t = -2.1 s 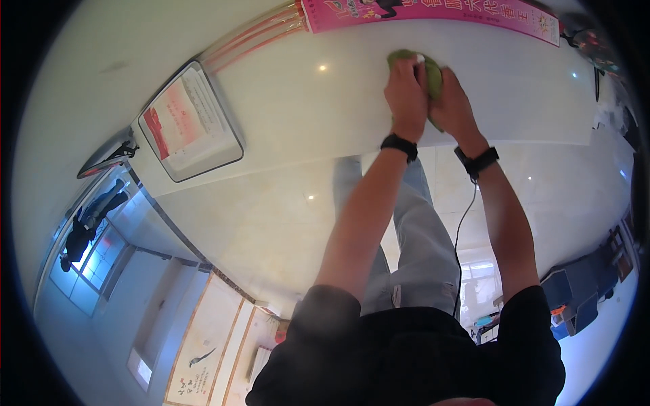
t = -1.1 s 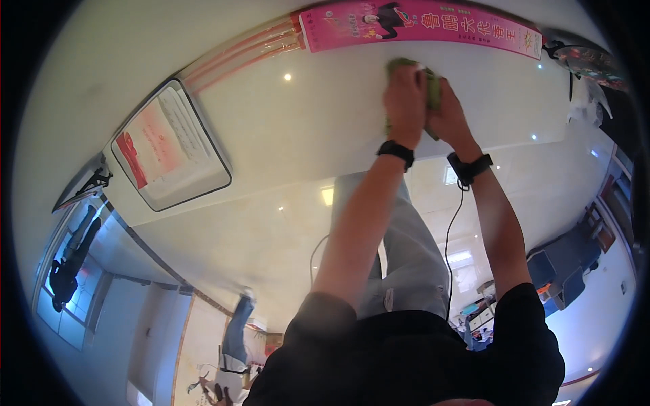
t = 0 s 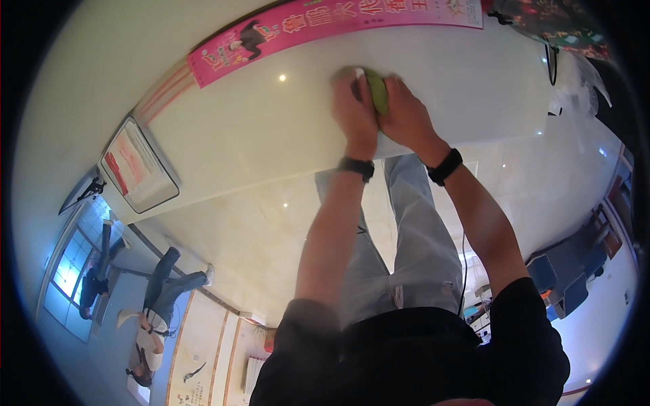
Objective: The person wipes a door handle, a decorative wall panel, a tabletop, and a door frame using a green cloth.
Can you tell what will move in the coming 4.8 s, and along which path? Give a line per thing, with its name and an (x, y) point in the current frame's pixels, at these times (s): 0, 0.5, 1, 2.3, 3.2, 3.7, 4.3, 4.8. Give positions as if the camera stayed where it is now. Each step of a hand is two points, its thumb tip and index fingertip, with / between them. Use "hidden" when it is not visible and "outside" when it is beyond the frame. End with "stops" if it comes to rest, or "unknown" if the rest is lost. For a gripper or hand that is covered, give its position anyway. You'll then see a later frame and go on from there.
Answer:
green cloth: (374, 91) (399, 99) (468, 108) (420, 114) (511, 89) (513, 141) hidden hidden
left hand: (363, 77)/(356, 74) (391, 86)/(380, 83) (469, 99)/(464, 93) (410, 102)/(402, 101) (510, 81)/(502, 77) (506, 124)/(498, 124) unknown
right hand: (381, 107)/(388, 86) (408, 119)/(413, 96) (465, 126)/(475, 106) (429, 128)/(433, 112) (511, 107)/(519, 92) (519, 143)/(516, 136) unknown

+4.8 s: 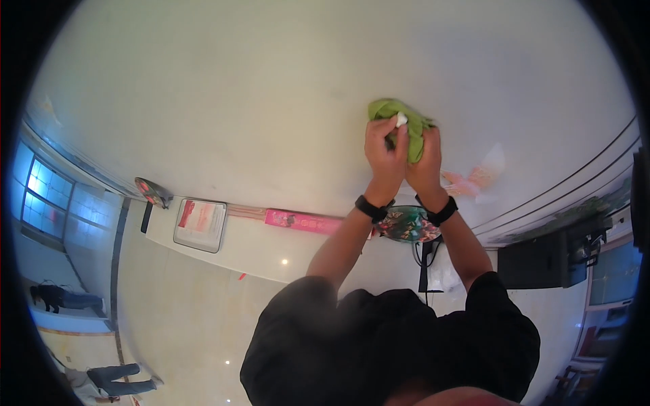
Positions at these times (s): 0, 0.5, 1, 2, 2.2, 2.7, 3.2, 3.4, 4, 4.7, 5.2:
green cloth: (406, 124) (457, 153) (438, 105) (514, 177) (493, 183) (507, 149) (444, 180) (400, 180) (326, 121) (312, 141) (249, 161)
left hand: (406, 126)/(398, 119) (466, 165)/(466, 157) (441, 105)/(432, 96) (522, 184)/(525, 178) (496, 187)/(497, 180) (509, 150)/(508, 143) (445, 183)/(444, 175) (401, 182)/(396, 174) (325, 121)/(312, 116) (311, 143)/(301, 136) (246, 160)/(237, 157)
right hand: (401, 141)/(415, 123) (442, 167)/(463, 158) (428, 123)/(446, 110) (500, 187)/(510, 179) (480, 190)/(490, 182) (495, 162)/(509, 153) (434, 187)/(444, 181) (393, 187)/(403, 180) (327, 137)/(339, 125) (313, 157)/(322, 149) (253, 171)/(259, 165)

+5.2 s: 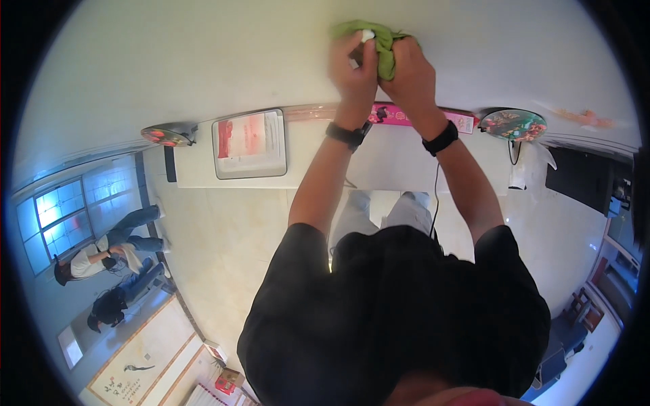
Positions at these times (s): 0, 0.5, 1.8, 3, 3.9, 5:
green cloth: (376, 45) (373, 161) (383, 172) (352, 156) (339, 196) (84, 101)
left hand: (374, 43)/(360, 38) (370, 156)/(367, 153) (381, 170)/(378, 166) (349, 155)/(347, 151) (338, 190)/(336, 188) (81, 111)/(76, 114)
right hand: (378, 59)/(391, 51) (372, 174)/(378, 160) (387, 181)/(389, 172) (353, 169)/(357, 161) (335, 200)/(339, 196) (99, 97)/(96, 93)

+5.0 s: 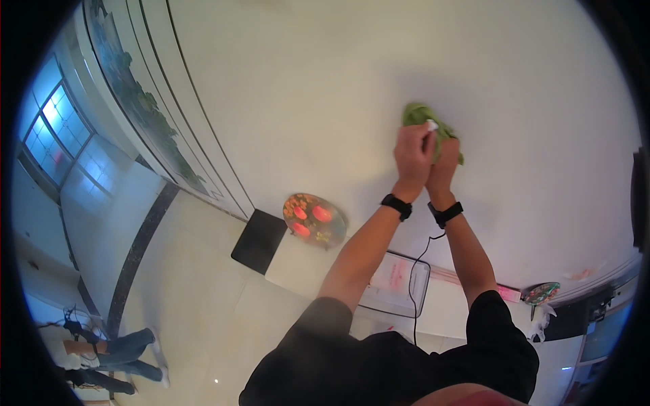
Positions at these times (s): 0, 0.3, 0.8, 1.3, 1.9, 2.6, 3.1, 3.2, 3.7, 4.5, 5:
green cloth: (431, 127) (433, 104) (480, 188) (495, 159) (401, 169) (322, 276) (304, 270) (315, 269) (293, 289) (306, 281) (248, 246)
left hand: (436, 134)/(432, 127) (445, 108)/(440, 101) (488, 198)/(489, 191) (504, 168)/(505, 160) (403, 171)/(399, 164) (323, 273)/(322, 269) (303, 265)/(301, 262) (316, 264)/(314, 261) (292, 284)/(290, 281) (306, 275)/(305, 274) (250, 242)/(250, 240)
right hand: (428, 144)/(438, 140) (430, 131)/(441, 119) (467, 198)/(477, 195) (483, 173)/(493, 171) (393, 181)/(404, 177) (318, 286)/(325, 278) (304, 277)/(307, 271) (314, 278)/(320, 270) (293, 294)/(297, 291) (303, 289)/(310, 280) (242, 255)/(252, 253)

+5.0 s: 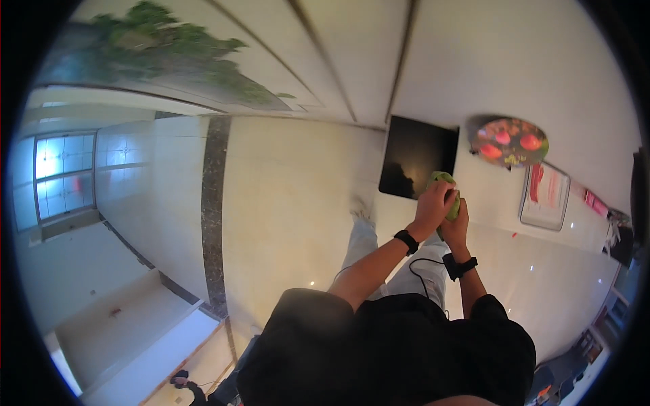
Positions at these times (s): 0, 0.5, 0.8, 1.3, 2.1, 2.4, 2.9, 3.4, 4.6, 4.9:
green cloth: (447, 192) outside outside outside outside (164, 13) (150, 37) (168, 39) (104, 54) (120, 51)
left hand: (455, 190)/(452, 184) outside outside outside outside (160, 16)/(146, 16) (144, 42)/(137, 42) (162, 45)/(153, 42) (101, 54)/(99, 55) (116, 53)/(113, 54)
right hand: (438, 206)/(449, 199) (402, 14)/outside outside outside (241, 2)/outside (175, 30)/(173, 13) (160, 47)/(156, 36) (176, 51)/(180, 36) (116, 63)/(106, 55) (131, 63)/(122, 52)

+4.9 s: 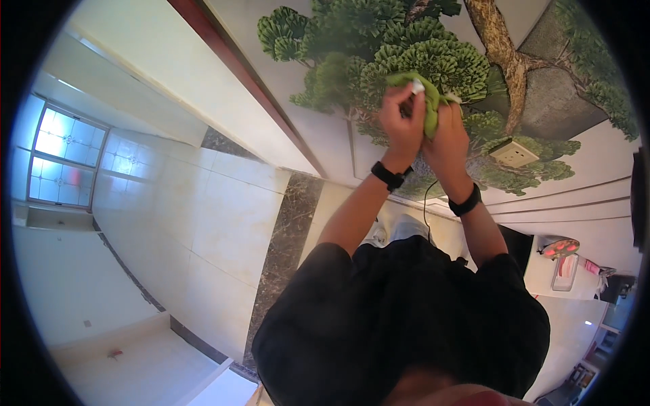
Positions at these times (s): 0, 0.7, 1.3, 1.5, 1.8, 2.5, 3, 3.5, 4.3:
green cloth: (424, 97) (373, 100) (278, 81) (282, 90) (244, 91) (171, 86) (158, 75) (179, 92) (192, 114)
left hand: (420, 94)/(410, 89) (373, 103)/(365, 91) (268, 84)/(254, 76) (268, 91)/(255, 84) (237, 88)/(229, 84) (166, 89)/(161, 87) (153, 79)/(147, 80) (174, 92)/(171, 89) (191, 111)/(188, 109)
right hand: (423, 127)/(435, 107) (370, 115)/(380, 100) (275, 95)/(284, 80) (284, 105)/(293, 91) (246, 101)/(248, 93) (174, 94)/(171, 84) (161, 86)/(156, 77) (182, 99)/(180, 90) (192, 123)/(194, 112)

